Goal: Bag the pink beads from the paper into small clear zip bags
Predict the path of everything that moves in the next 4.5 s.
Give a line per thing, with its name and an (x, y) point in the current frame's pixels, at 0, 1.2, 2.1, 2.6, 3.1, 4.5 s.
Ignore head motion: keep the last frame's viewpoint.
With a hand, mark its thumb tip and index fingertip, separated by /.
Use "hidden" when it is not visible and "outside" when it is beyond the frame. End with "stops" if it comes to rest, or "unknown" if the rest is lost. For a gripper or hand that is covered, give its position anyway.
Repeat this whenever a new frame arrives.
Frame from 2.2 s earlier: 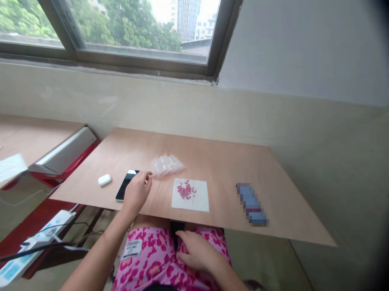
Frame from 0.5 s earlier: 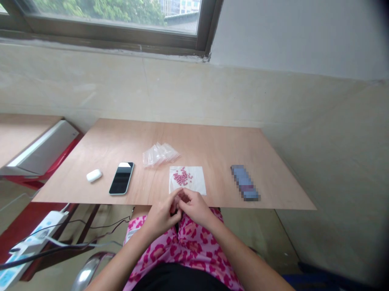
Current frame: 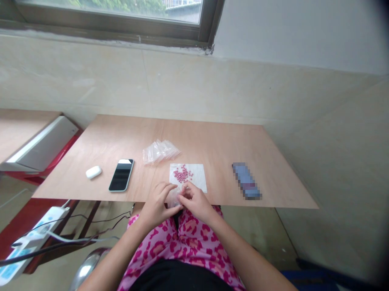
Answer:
small clear zip bag: (174, 197) (173, 202) (175, 232) (162, 232) (173, 192) (171, 191)
left hand: (180, 205)/(179, 187) (180, 209)/(180, 193) (180, 254)/(184, 222) (159, 243)/(171, 222) (178, 195)/(177, 186) (177, 199)/(177, 180)
right hand: (179, 197)/(182, 194) (178, 203)/(176, 204) (194, 184)/(190, 182) (194, 185)/(190, 183) (185, 190)/(181, 189) (177, 197)/(173, 202)

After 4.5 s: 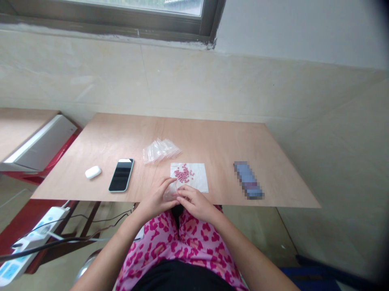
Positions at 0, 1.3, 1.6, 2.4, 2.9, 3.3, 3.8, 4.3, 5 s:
left hand: (178, 200)/(178, 180) (182, 207)/(183, 188) (180, 204)/(180, 191) (174, 196)/(174, 185) stops
right hand: (178, 198)/(174, 203) (177, 201)/(182, 203) (178, 200)/(178, 206) (195, 182)/(192, 181) (190, 181)/(190, 183) (187, 180)/(185, 181) (190, 183)/(187, 181) (191, 183)/(189, 181) (191, 179)/(191, 179)

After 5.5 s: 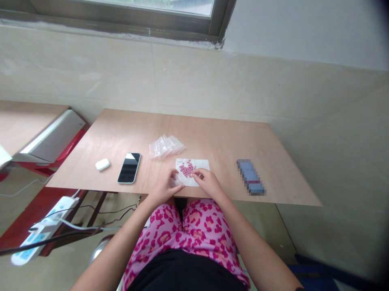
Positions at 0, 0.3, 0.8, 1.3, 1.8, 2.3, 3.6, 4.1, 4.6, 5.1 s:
left hand: (183, 186)/(179, 175) (167, 165)/(174, 168) (179, 177)/(176, 171) (183, 186)/(180, 174) (183, 188)/(181, 175) (182, 186)/(180, 175) (182, 186)/(179, 174) (182, 186)/(179, 175) (182, 186)/(180, 175) (168, 165)/(173, 168)

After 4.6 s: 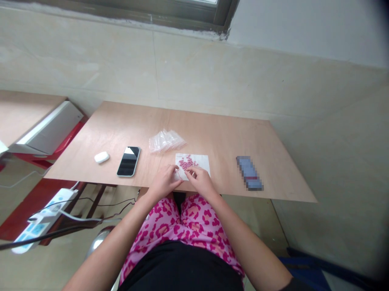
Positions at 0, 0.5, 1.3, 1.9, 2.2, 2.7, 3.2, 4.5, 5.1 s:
small clear zip bag: (176, 175) (169, 170) (167, 169) (175, 174) (175, 174) (178, 176) (183, 175) (183, 181) (183, 180)
left hand: (182, 180)/(180, 169) (168, 159)/(173, 162) (163, 156)/(172, 162) (181, 180)/(181, 169) (180, 180)/(180, 169) (182, 179)/(181, 169) (179, 169)/(179, 171) (184, 177)/(183, 180) (183, 176)/(182, 178)

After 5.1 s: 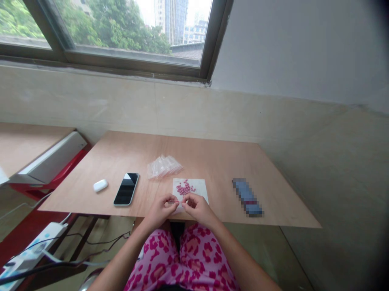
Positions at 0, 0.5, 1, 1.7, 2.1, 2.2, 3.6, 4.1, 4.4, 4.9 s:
small clear zip bag: (180, 207) (181, 205) (181, 203) (179, 213) (177, 218) (178, 217) (210, 163) (217, 166) stops
small clear zip bag: hidden hidden hidden hidden hidden hidden hidden (156, 170) (154, 169) (173, 205)
left hand: (180, 203)/(179, 205) (180, 201)/(179, 204) (178, 199)/(178, 202) (179, 201)/(178, 205) (179, 199)/(178, 200) (179, 200)/(179, 201) (180, 206)/(179, 199) (152, 179)/(154, 174) (147, 175)/(149, 176) (165, 205)/(166, 203)
right hand: (182, 204)/(182, 206) (184, 203)/(184, 204) (188, 200)/(188, 201) (183, 206)/(184, 209) (182, 205)/(189, 213) (182, 206)/(190, 215) (212, 161)/(211, 162) (216, 184)/(215, 180) (203, 193)/(200, 189) (182, 214)/(180, 211)

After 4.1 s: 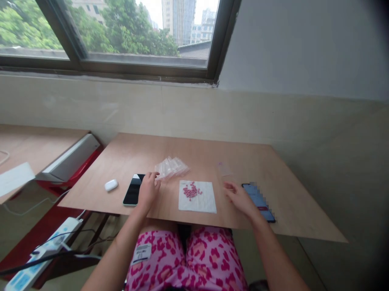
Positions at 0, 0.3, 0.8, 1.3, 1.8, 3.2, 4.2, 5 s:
small clear zip bag: (163, 172) (161, 171) (180, 208) (187, 220) (191, 222) (182, 216) (178, 212) (178, 210)
left hand: (159, 181)/(161, 176) (154, 177)/(156, 177) (171, 208)/(172, 206) (187, 219)/(190, 216) (194, 234)/(196, 207) (187, 223)/(187, 206) (183, 218)/(182, 207) (183, 216)/(180, 206)
right hand: (224, 188)/(223, 183) (210, 197)/(207, 192) (188, 218)/(186, 215) (190, 218)/(187, 220) (190, 217)/(193, 212) (186, 218)/(184, 221) (192, 208)/(189, 206) (193, 204)/(190, 204)

